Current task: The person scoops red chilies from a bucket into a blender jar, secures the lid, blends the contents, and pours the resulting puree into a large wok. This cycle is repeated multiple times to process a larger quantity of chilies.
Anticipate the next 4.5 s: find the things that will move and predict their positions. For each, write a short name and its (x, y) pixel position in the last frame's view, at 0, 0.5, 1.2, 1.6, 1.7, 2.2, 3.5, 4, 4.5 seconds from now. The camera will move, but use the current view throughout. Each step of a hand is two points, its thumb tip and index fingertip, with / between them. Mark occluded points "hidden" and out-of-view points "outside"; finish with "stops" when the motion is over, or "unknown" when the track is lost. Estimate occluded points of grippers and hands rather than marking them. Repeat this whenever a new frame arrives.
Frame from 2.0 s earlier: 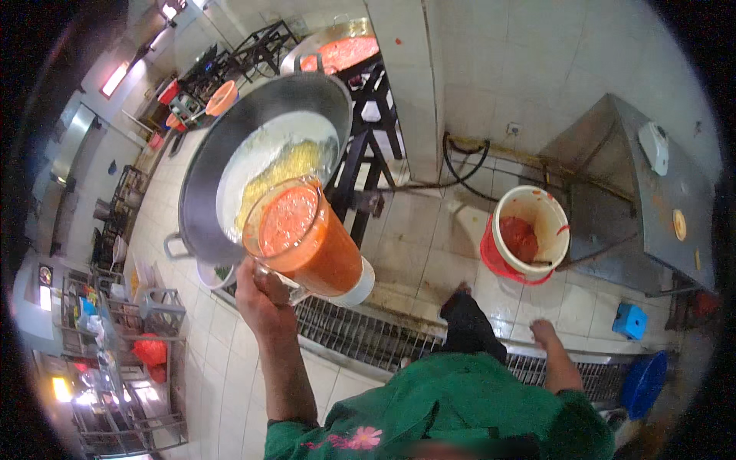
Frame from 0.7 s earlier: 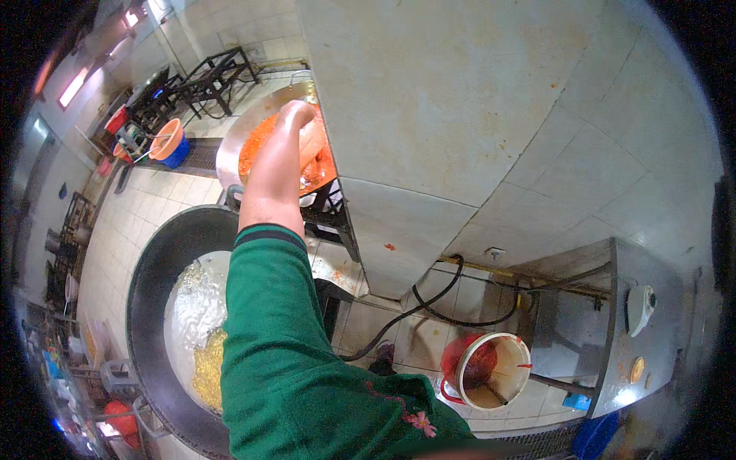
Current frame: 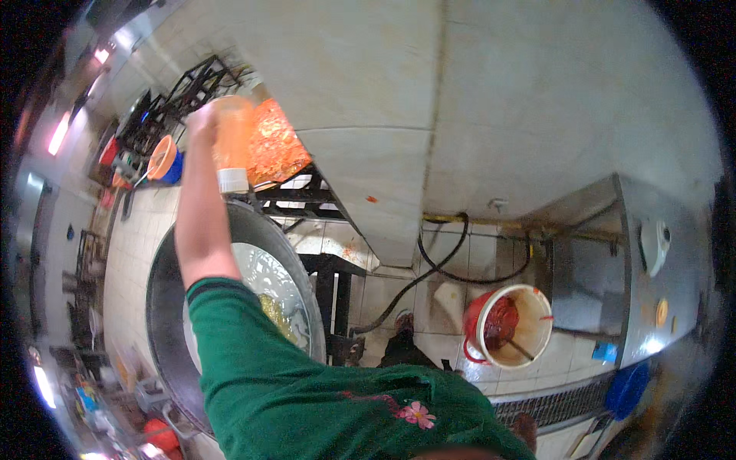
clear blender jar with handle: (233, 140) (171, 201) (476, 354) (491, 345) (499, 340) (492, 337) (481, 335) (508, 325) (532, 327)
long metal ladle: (516, 346) (516, 346) (516, 346) (516, 346) (516, 346) (517, 336) (510, 332) (548, 342) (558, 346)
red chili piece: (546, 319) (546, 319) (546, 319) (550, 314) (545, 317) (488, 338) (477, 338) hidden hidden
left hand: (213, 106)/(213, 116) (131, 211)/(146, 200) (465, 354)/(463, 363) (482, 356)/(480, 358) (490, 351)/(486, 355) (481, 350)/(478, 354) (469, 347)/(466, 353) (505, 331)/(499, 330) (527, 333)/(527, 334)
right hand: (512, 418)/(514, 418) (551, 396)/(552, 393) (539, 332)/(544, 326) (550, 318)/(552, 315) (548, 320)/(549, 318) (522, 342)/(524, 337) (518, 355)/(516, 352) (560, 373)/(558, 363) (559, 390)/(570, 372)

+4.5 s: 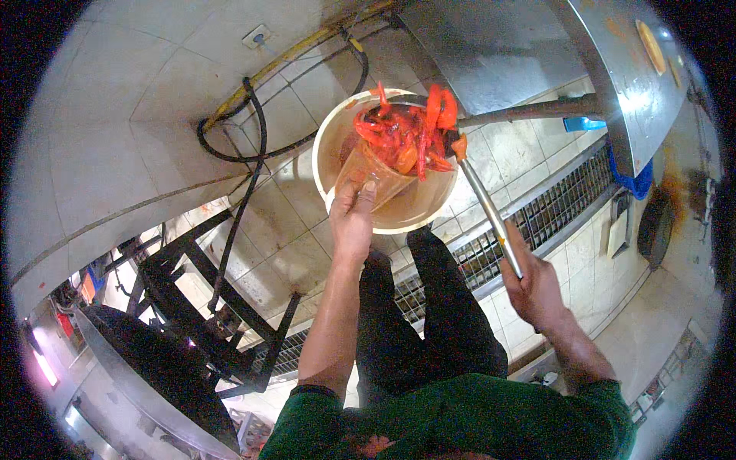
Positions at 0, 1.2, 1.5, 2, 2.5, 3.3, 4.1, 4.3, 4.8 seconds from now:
clear blender jar with handle: (374, 167) (338, 246) (321, 254) (313, 231) (348, 188) (390, 168) (368, 181) (374, 175) (373, 170)
long metal ladle: (466, 167) (394, 163) (410, 178) (407, 174) (485, 169) (470, 186) (456, 181) (452, 174) (508, 157)
left hand: (369, 185)/(374, 184) (317, 282)/(315, 282) (302, 290)/(303, 288) (293, 270)/(297, 271) (327, 209)/(332, 200) (368, 190)/(371, 181) (382, 167)/(372, 164) (369, 165)/(371, 166) (335, 190)/(344, 194)
right hand: (503, 264)/(512, 221) (392, 178)/(388, 164) (393, 176)/(391, 167) (440, 216)/(430, 204) (542, 252)/(528, 218) (494, 280)/(503, 241) (472, 271)/(482, 231) (468, 270)/(479, 232) (488, 261)/(508, 225)

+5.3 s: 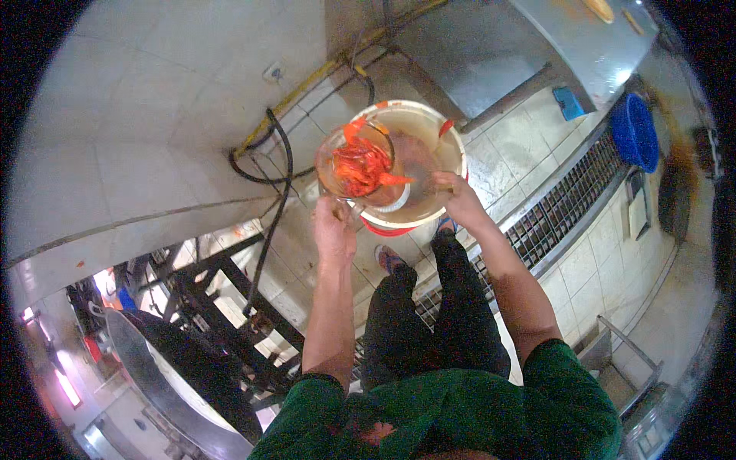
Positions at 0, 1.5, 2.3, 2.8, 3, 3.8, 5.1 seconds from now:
clear blender jar with handle: (362, 167) (394, 252) (617, 107) outside outside (628, 8) (635, 20)
long metal ladle: (428, 184) (449, 159) hidden hidden hidden hidden hidden
left hand: (327, 195)/(335, 204) (357, 279)/(363, 295) (544, 67)/(562, 93) outside outside (599, 5)/outside (492, 219)/(475, 227)
right hand: (434, 190)/(435, 170) (461, 125)/(463, 121) (677, 187)/(673, 173) (650, 80)/(650, 75) (643, 64)/(643, 59) unknown

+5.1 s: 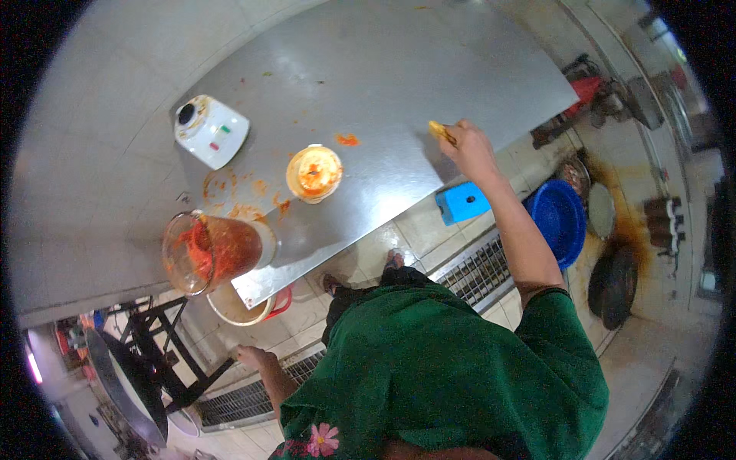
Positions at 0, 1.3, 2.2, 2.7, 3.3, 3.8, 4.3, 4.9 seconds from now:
clear blender jar with handle: (215, 251) (215, 251) (215, 251) (237, 246) (148, 174) (154, 95) (162, 94) (179, 93)
white blender lid: (314, 172) (190, 247) (210, 237) (211, 238) (116, 161) (130, 74) (140, 69) (156, 68)
flat yellow fritter: (442, 132) (430, 145) stops
left hand: (239, 341)/(243, 341) (177, 288)/(184, 279) (188, 271)/(168, 261) (182, 273)/(193, 263) (100, 209)/(108, 204) (112, 115)/(118, 122) (117, 103)/(127, 115) (142, 81)/(147, 69)
right hand: (439, 141)/(445, 132) (221, 286)/(190, 264) (216, 230)/(195, 205) (360, 241)/(363, 248) (434, 281)/(428, 278) (431, 313)/(430, 307) (450, 262)/(458, 259) (232, 165)/(249, 107)

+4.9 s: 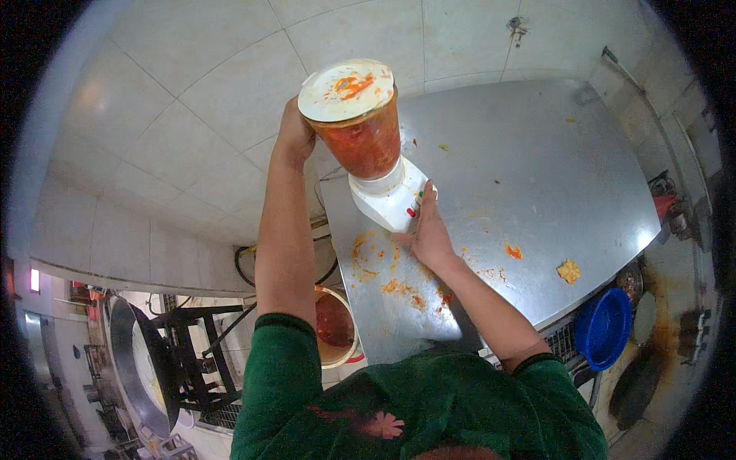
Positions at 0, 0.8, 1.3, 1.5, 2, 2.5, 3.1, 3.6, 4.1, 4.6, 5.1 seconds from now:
left hand: (321, 95)/(325, 81) (338, 105)/(353, 55) (331, 109)/(357, 60) (328, 109)/(354, 57) (317, 111)/(350, 60) (309, 112)/(341, 61) (311, 108)/(343, 60) (321, 106)/(348, 59) (322, 105)/(350, 57) (336, 105)/(359, 56) (340, 102)/(357, 66)
right hand: (396, 235)/(434, 184) (418, 205)/(439, 169) (435, 229)/(457, 188) (480, 326)/(472, 323) (490, 377)/(490, 375) (490, 375)/(498, 375) (490, 372)/(491, 364) (503, 381)/(501, 381) (578, 329)/(587, 321) (554, 278)/(564, 258) (503, 271)/(508, 251)

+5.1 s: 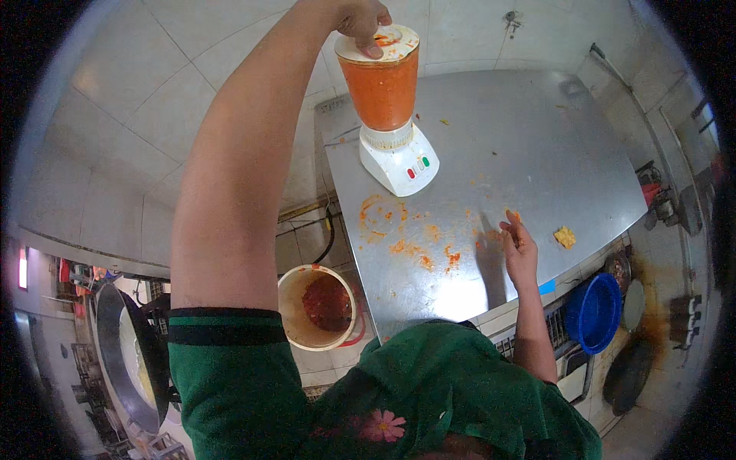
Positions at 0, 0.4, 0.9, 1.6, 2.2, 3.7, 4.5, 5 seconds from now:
left hand: (364, 60)/(377, 35) (366, 61)/(375, 33) (366, 62)/(381, 38) (362, 59)/(375, 30) (366, 61)/(378, 33) (228, 176)/(248, 174) (323, 46)/(340, 48) (343, 35)/(367, 36)
right hand: (505, 233)/(508, 214) (498, 232)/(501, 211) (478, 208)/(477, 186) (430, 167)/(435, 141) (416, 176)/(428, 143) (550, 370)/(549, 372) (559, 211)/(559, 205) (388, 193)/(427, 140)

